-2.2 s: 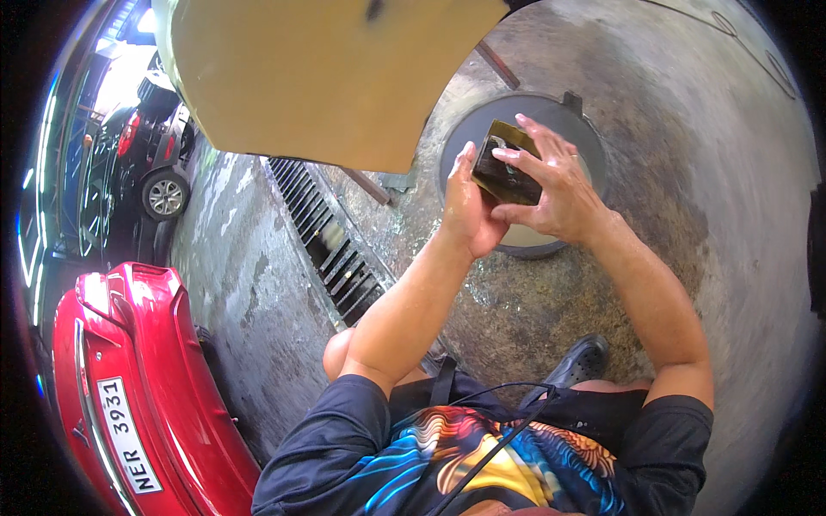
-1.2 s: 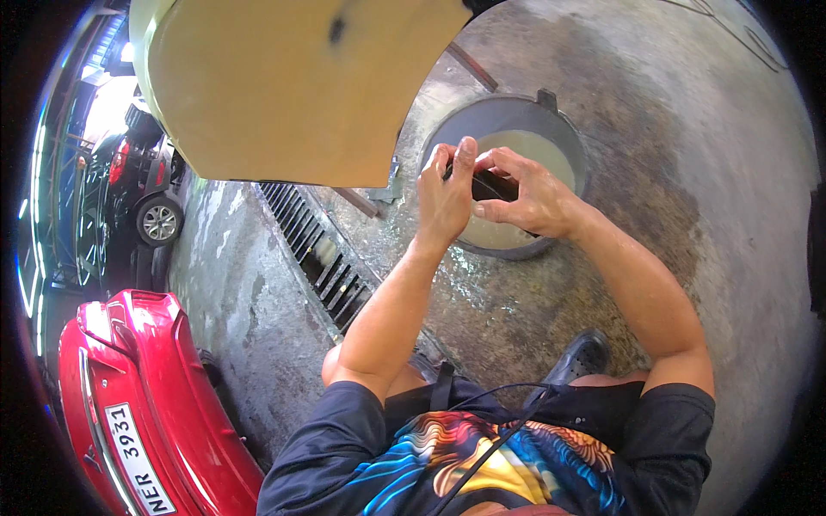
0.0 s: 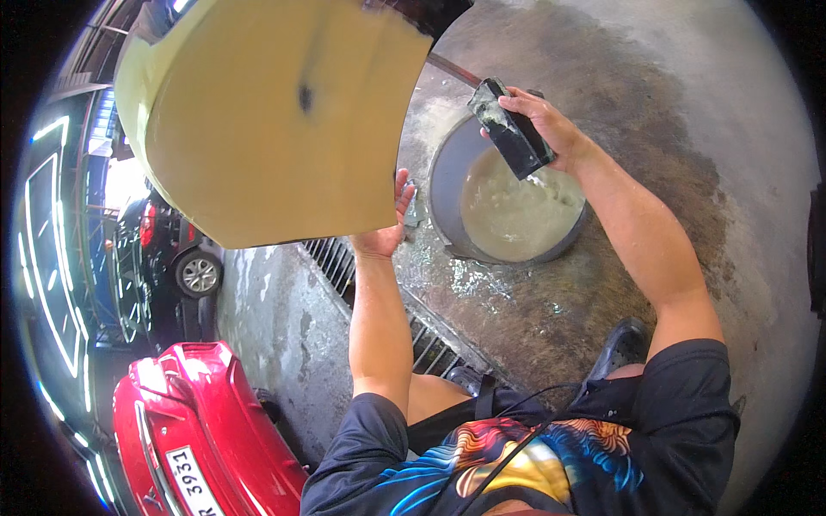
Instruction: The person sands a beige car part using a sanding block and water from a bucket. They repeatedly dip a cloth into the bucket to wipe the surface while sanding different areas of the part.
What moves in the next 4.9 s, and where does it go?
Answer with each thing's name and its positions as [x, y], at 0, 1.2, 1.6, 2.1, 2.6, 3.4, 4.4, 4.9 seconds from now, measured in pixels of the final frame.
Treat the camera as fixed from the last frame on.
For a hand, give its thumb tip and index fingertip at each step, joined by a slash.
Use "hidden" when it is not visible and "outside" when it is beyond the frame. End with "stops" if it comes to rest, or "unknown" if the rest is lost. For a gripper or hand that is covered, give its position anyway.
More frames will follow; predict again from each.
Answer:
black sanding block wrapped in sandpaper: [512, 128] [541, 156] [504, 104] [443, 72] [463, 32] [467, 23] [466, 27] [445, 52]
left hand: [355, 185]/[381, 169] [382, 88]/[393, 50] [374, 91]/[396, 58] [361, 107]/[379, 76] [376, 113]/[387, 73] unknown
right hand: [498, 102]/[486, 102] [521, 180]/[514, 161] [486, 120]/[484, 94] [429, 95]/[422, 66] [442, 71]/[432, 42] [444, 58]/[435, 31] [448, 61]/[435, 37] [437, 88]/[424, 63]

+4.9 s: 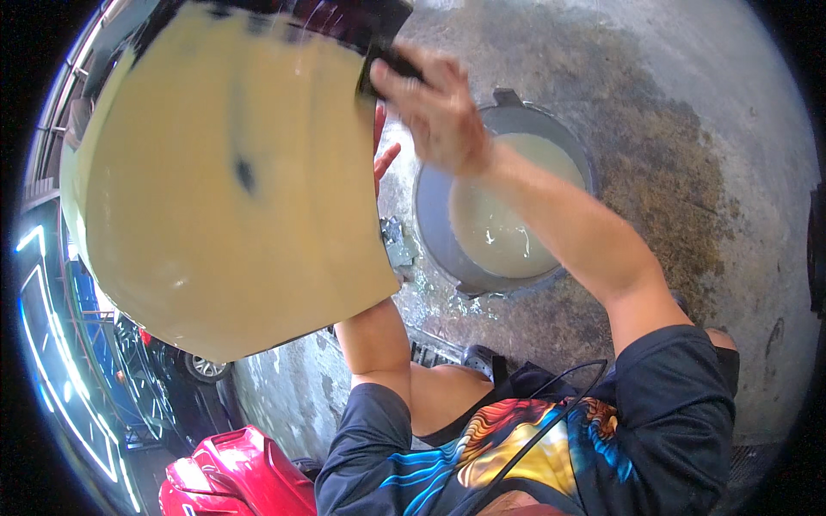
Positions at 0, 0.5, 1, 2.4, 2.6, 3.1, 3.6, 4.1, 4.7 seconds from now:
black sanding block wrapped in sandpaper: [395, 71] [396, 117] [398, 71] [387, 131] [387, 73] [383, 140] [403, 121] [405, 62] [409, 24]
right hand: [396, 115]/[374, 89] [391, 133]/[367, 112] [395, 120]/[372, 95] [385, 146]/[362, 121] [383, 126]/[364, 96] [380, 150]/[357, 122] [407, 155]/[393, 121] [398, 94]/[379, 70] [397, 79]/[372, 57]

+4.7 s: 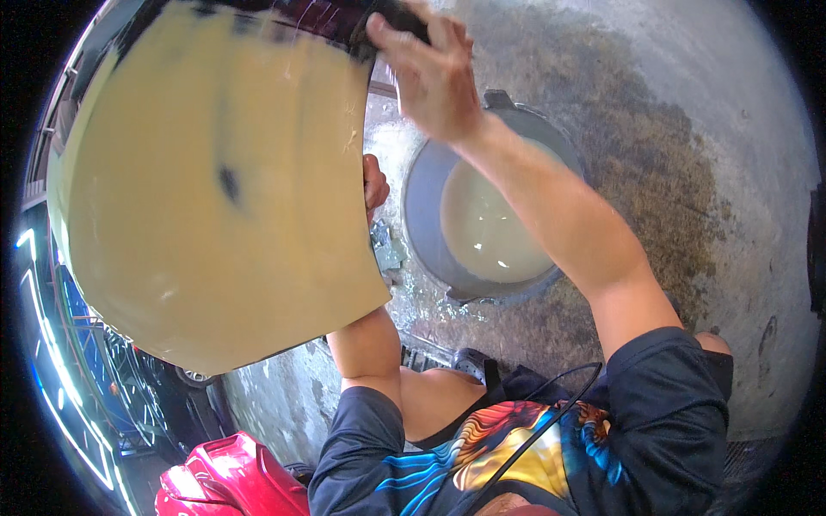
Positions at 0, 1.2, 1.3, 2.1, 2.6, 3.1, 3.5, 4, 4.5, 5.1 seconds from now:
black sanding block wrapped in sandpaper: [400, 23] [362, 80] [360, 95] [349, 67] [346, 29] [352, 24] [365, 29] [351, 10] [338, 11] [358, 60]
left hand: [318, 179]/[348, 190] [299, 181]/[343, 198] [298, 180]/[342, 196] [314, 176]/[353, 188] [316, 176]/[353, 187] [319, 189]/[355, 192] [323, 189]/[356, 193] [327, 192]/[356, 195] [327, 194]/[351, 197] [316, 171]/[352, 173]
right hand: [386, 80]/[361, 57] [354, 108]/[329, 86] [353, 108]/[325, 87] [348, 85]/[317, 63] [349, 81]/[325, 52] [345, 64]/[319, 39] [348, 60]/[318, 38] [350, 55]/[321, 26] [344, 56]/[313, 30] [351, 87]/[320, 65]

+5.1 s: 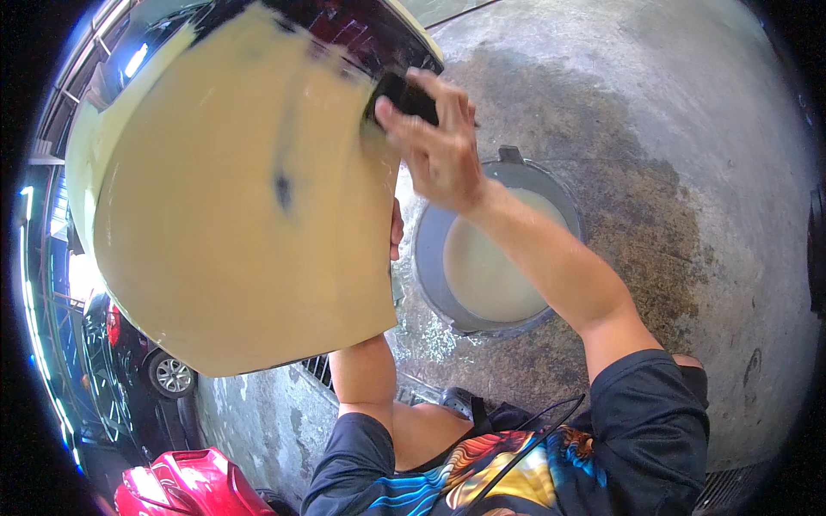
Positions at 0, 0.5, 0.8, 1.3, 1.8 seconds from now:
black sanding block wrapped in sandpaper: [404, 104] [418, 75] [412, 70] [402, 58] [453, 89]
left hand: [351, 197]/[380, 205] [366, 219]/[381, 229] [366, 214]/[381, 229] [358, 216]/[377, 232] [359, 209]/[381, 225]
right hand: [392, 127]/[373, 102] [387, 95]/[371, 71] [384, 91]/[367, 68] [379, 93]/[366, 67] [435, 114]/[429, 84]

